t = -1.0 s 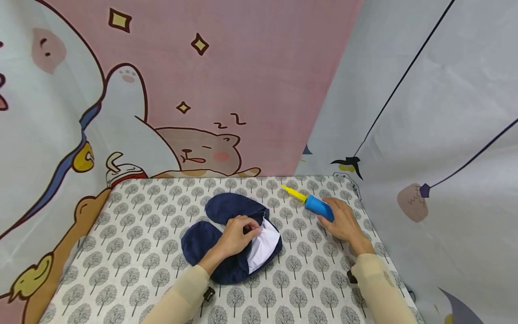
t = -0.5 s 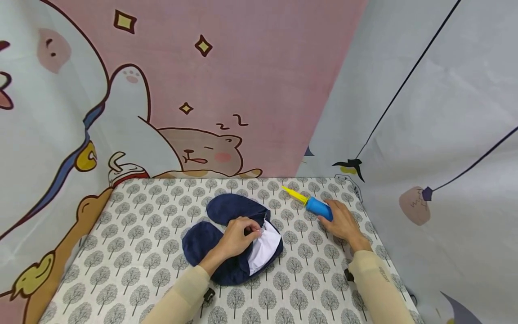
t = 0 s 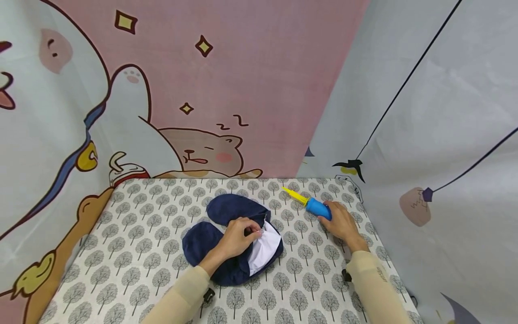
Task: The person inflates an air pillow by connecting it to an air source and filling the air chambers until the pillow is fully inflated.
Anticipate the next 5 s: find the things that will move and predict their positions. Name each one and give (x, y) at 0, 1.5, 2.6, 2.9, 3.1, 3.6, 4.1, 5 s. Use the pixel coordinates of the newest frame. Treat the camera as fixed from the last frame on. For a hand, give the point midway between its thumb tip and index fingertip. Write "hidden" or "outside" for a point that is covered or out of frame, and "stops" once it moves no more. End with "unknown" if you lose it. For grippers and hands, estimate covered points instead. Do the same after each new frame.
blue and yellow hand pump: (314, 207) (310, 216) (305, 222) (304, 222) (304, 223) (303, 223) (301, 222) (298, 222)
left hand: (266, 234) (264, 220) (264, 218) (264, 217) (265, 217) (265, 218) (263, 216) (261, 214)
right hand: (328, 210) (327, 221) (322, 225) (322, 225) (323, 226) (323, 227) (321, 226) (316, 226)

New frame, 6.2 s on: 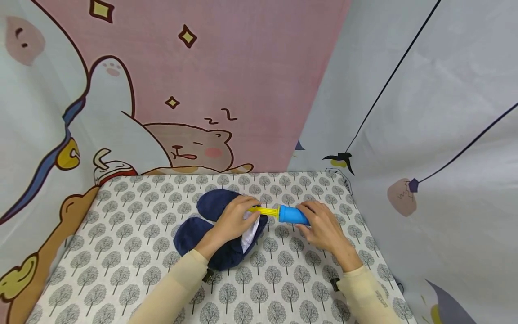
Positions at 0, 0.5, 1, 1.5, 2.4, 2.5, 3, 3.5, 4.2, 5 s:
blue and yellow hand pump: (285, 214) (282, 214) (279, 214) (292, 210) (294, 206) (292, 207) (281, 209) (279, 210) (294, 208) (274, 211)
left hand: (266, 209) (279, 215) (274, 216) (270, 212) (261, 207) (262, 208) (267, 209) (267, 209) (265, 209) (269, 210)
right hand: (302, 217) (299, 217) (296, 215) (318, 209) (327, 207) (323, 208) (303, 210) (300, 212) (325, 207) (294, 212)

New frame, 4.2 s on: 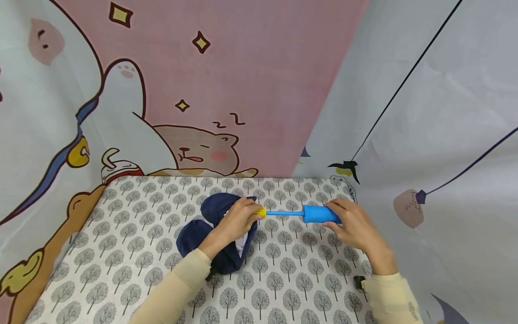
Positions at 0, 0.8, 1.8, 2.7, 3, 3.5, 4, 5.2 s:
blue and yellow hand pump: (299, 214) (278, 217) (301, 216) (282, 217) (284, 220) (301, 217) (290, 218) (301, 217)
right hand: (330, 214) (298, 218) (333, 219) (302, 221) (307, 224) (332, 218) (315, 219) (333, 217)

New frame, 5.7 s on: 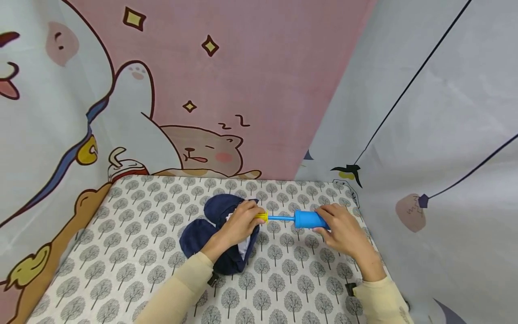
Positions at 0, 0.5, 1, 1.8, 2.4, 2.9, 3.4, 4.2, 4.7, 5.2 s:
blue and yellow hand pump: (293, 219) (281, 220) (281, 219) (295, 219) (280, 219) (285, 219) (299, 218) (282, 219) (284, 219) (299, 218)
right hand: (320, 220) (301, 222) (304, 221) (324, 220) (301, 221) (306, 222) (329, 221) (303, 220) (305, 221) (329, 220)

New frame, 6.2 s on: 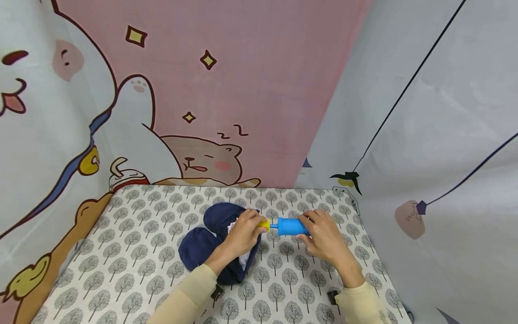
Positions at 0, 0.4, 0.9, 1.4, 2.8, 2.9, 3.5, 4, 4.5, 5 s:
blue and yellow hand pump: (282, 226) (287, 226) (301, 226) (293, 226) (294, 227) (296, 227) (290, 228) (278, 227) (281, 228) (295, 226)
right hand: (303, 227) (311, 227) (333, 226) (319, 226) (323, 230) (326, 229) (316, 229) (297, 229) (301, 230) (324, 227)

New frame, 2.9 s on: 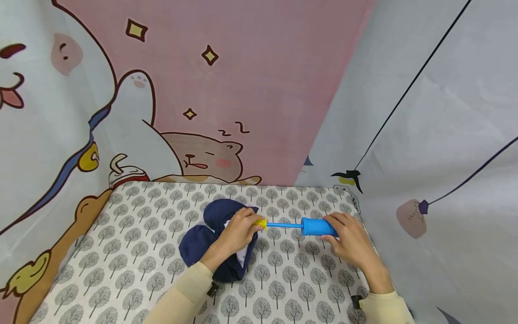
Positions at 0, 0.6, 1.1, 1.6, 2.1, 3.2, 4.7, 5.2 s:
blue and yellow hand pump: (297, 226) (291, 226) (279, 225) (282, 226) (296, 224) (292, 221) (294, 225) (300, 223)
right hand: (328, 228) (317, 228) (298, 227) (302, 228) (325, 225) (320, 222) (321, 227) (331, 225)

